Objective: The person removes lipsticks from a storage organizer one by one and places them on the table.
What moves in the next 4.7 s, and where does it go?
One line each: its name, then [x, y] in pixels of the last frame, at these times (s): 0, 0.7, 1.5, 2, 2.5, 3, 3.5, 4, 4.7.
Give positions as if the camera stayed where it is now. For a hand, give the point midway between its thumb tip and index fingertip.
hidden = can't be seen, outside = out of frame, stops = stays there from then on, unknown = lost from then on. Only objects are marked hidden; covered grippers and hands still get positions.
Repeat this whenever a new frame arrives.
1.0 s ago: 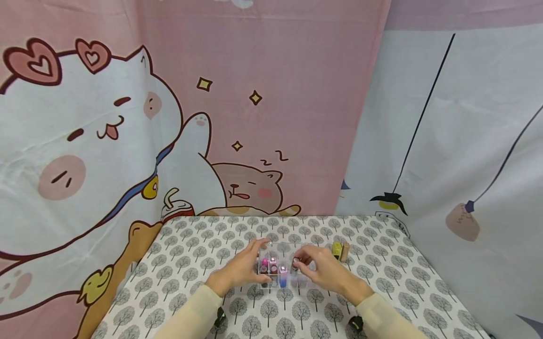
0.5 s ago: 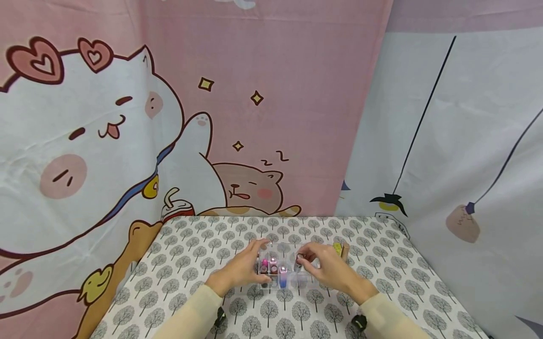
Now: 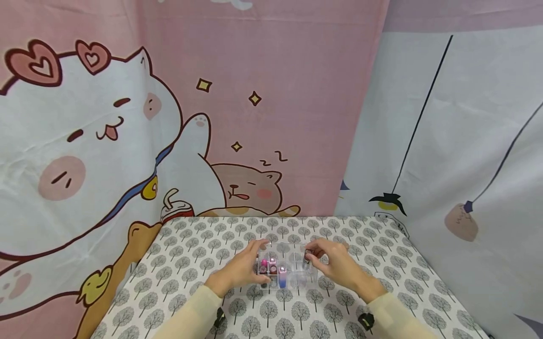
small reddish-brown lipstick: [307, 258] [327, 248] [344, 242] [354, 241] [358, 246] [359, 250] [357, 252] stops
right hand: [313, 256] [333, 246] [351, 239] [360, 239] [365, 240] [366, 243] [364, 246] stops

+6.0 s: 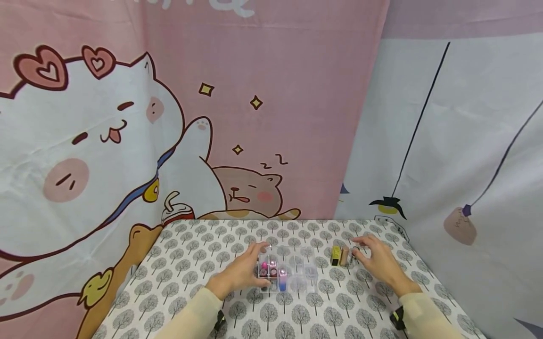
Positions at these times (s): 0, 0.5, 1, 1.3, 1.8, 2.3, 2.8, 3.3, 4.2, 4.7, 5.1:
right hand: [359, 246] [354, 245] [347, 246] [342, 249] [332, 253] [320, 257] [308, 264] [297, 269] [286, 274] stops

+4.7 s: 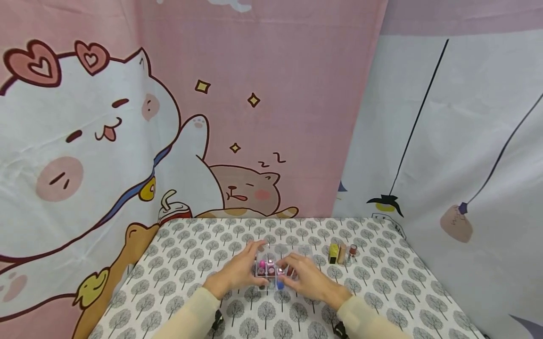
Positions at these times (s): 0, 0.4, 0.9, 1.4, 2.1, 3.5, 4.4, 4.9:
pink and blue gradient lipstick: [280, 280] [280, 279] [280, 279] [280, 280] [281, 273] [294, 259] [313, 249] [326, 246]
right hand: [283, 274] [283, 274] [284, 274] [283, 273] [284, 266] [298, 252] [319, 242] [332, 239]

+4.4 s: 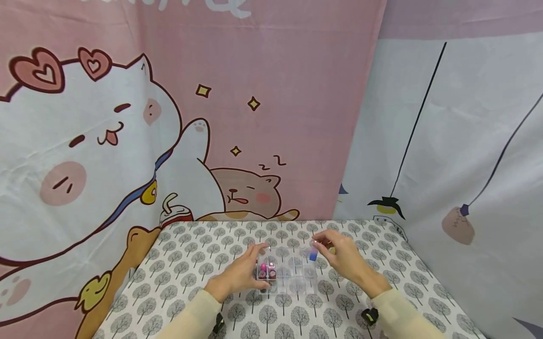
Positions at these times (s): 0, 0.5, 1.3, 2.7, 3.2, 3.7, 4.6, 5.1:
pink and blue gradient lipstick: [314, 251] [327, 248] [345, 242] [366, 243] [366, 253] stops
right hand: [320, 245] [333, 241] [353, 234] [376, 236] [375, 245] [374, 247] [373, 245] [368, 242]

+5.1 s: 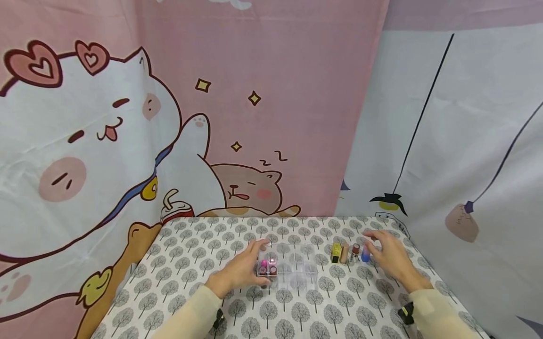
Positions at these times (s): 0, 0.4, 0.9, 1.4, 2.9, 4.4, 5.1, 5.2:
right hand: [370, 239] [361, 235] [341, 240] [314, 247] [278, 262] [277, 262] [279, 257] [280, 256]

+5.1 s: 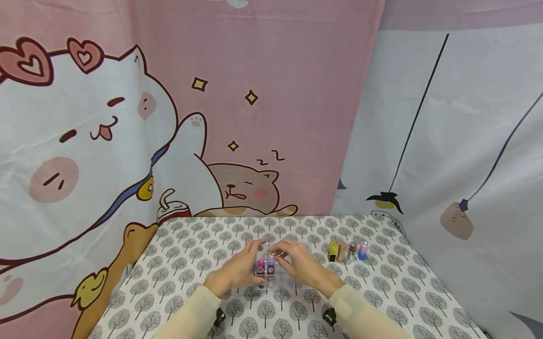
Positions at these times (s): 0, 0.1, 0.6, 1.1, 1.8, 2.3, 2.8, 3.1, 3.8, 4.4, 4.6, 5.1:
pink and blue gradient lipstick: [271, 262] [272, 261] [279, 256] [289, 253] [308, 248] [321, 244] [331, 249] [334, 254] [336, 263] stops
right hand: [277, 256] [278, 256] [285, 252] [297, 249] [318, 243] [330, 240] [339, 243] [343, 248] [343, 256] stops

